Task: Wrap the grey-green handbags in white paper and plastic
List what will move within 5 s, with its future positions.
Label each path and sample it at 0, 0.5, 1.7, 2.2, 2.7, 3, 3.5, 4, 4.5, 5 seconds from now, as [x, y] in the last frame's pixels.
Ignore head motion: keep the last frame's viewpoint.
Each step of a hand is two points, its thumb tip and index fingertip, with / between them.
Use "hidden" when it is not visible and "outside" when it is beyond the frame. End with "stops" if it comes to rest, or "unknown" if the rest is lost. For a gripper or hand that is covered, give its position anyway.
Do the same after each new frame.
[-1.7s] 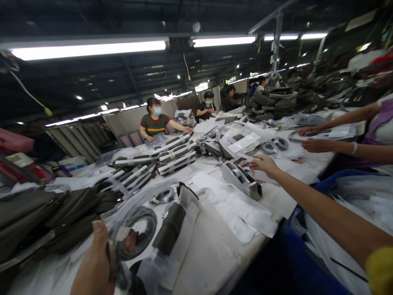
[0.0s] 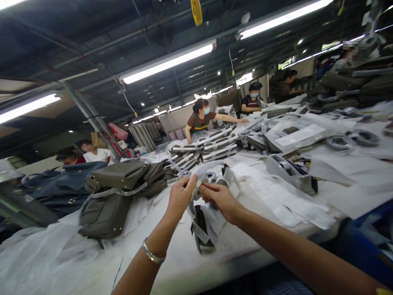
grey-green handbag wrapped in paper and plastic: [209, 215] [212, 214] [209, 218] [210, 216] [215, 215] [215, 213] [216, 204] [216, 205] [215, 206] [212, 209]
left hand: [195, 177]/[195, 189] [196, 180]/[200, 187] [203, 185]/[201, 183] [202, 187]/[205, 181] [205, 195]/[206, 182] [208, 185]/[207, 182] [205, 184]/[203, 182] [203, 183]/[201, 180] stops
right hand: [199, 188]/[196, 190] [200, 182]/[203, 193] [205, 187]/[206, 188] [205, 185]/[209, 190] [207, 187]/[210, 191] [208, 185]/[210, 189] [292, 169]/[295, 172] [303, 170]/[304, 173] [304, 182]/[310, 186] [304, 184]/[309, 189]

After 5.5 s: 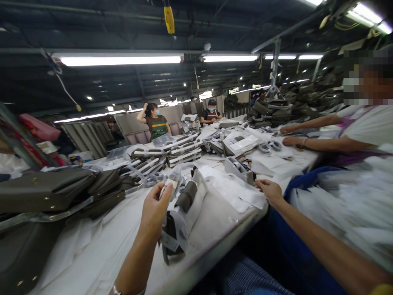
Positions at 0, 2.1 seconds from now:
grey-green handbag wrapped in paper and plastic: [182, 211] [186, 195]
piece of clear tape: [170, 185] [181, 188]
right hand: [251, 176]/[253, 181] [183, 189]/[187, 184]

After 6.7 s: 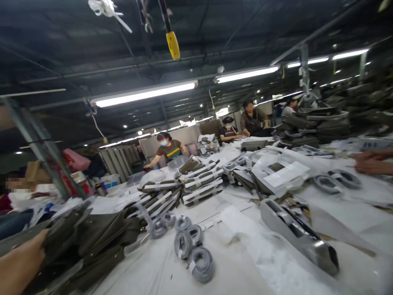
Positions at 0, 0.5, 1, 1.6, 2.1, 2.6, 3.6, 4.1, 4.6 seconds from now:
grey-green handbag with gold clasp: hidden [154, 292] outside outside outside outside outside outside outside

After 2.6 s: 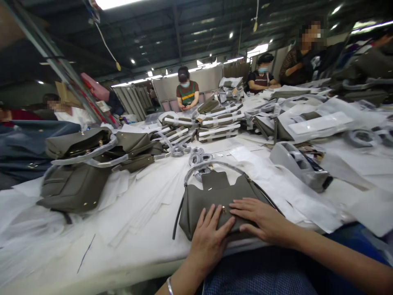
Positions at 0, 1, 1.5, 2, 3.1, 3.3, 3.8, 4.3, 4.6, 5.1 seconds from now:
grey-green handbag with gold clasp: [221, 205] [217, 205] [221, 208] [216, 207] [221, 201] [220, 201] [220, 202] [221, 201] [219, 199] [219, 194]
white wrapping sheet: hidden [144, 198] [147, 189] [213, 212] [224, 207] [224, 206] [224, 208] [224, 207] [223, 204] [221, 197]
left hand: [226, 236]/[233, 218] [228, 239]/[231, 218] [226, 236]/[229, 216] [225, 239]/[230, 223] [223, 215]/[222, 199] [217, 212]/[217, 197] [217, 215]/[219, 201] [222, 226]/[222, 206] [217, 223]/[220, 203] [209, 199]/[210, 188]
right hand: [239, 230]/[227, 213] [159, 185]/[149, 184] [172, 167]/[161, 168] [234, 224]/[237, 216] [231, 219]/[217, 202] [232, 217]/[221, 205] [233, 220]/[223, 214] [236, 224]/[222, 207] [237, 223]/[223, 205] [233, 200]/[226, 186]

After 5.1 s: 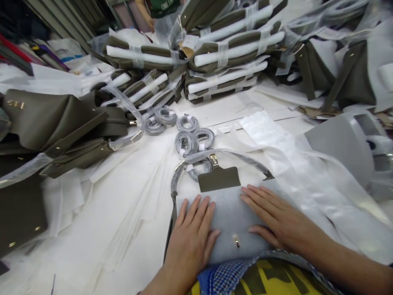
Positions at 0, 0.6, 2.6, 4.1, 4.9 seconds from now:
grey-green handbag with gold clasp: [230, 217] [229, 220] [221, 200] [235, 248] [236, 242]
white wrapping sheet: [235, 225] [234, 231] [225, 211] [250, 256] [249, 252]
left hand: [215, 229]/[215, 206] [218, 221]/[218, 203] unknown
right hand: [251, 224]/[241, 201] [244, 211]/[238, 197] [232, 201]/[240, 200] [252, 244]/[230, 248] [249, 243]/[228, 240]

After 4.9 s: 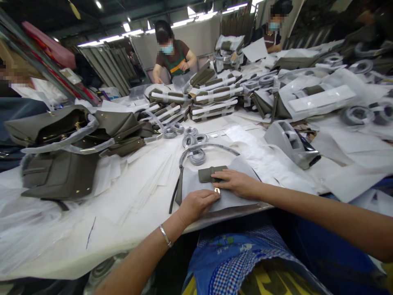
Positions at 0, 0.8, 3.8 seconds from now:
white wrapping sheet: [223, 190] [222, 189] [228, 179]
left hand: [214, 202]/[221, 198] [215, 203]/[216, 192] [215, 187]/[216, 181]
right hand: [224, 187]/[212, 187] [227, 193]/[218, 176] unknown

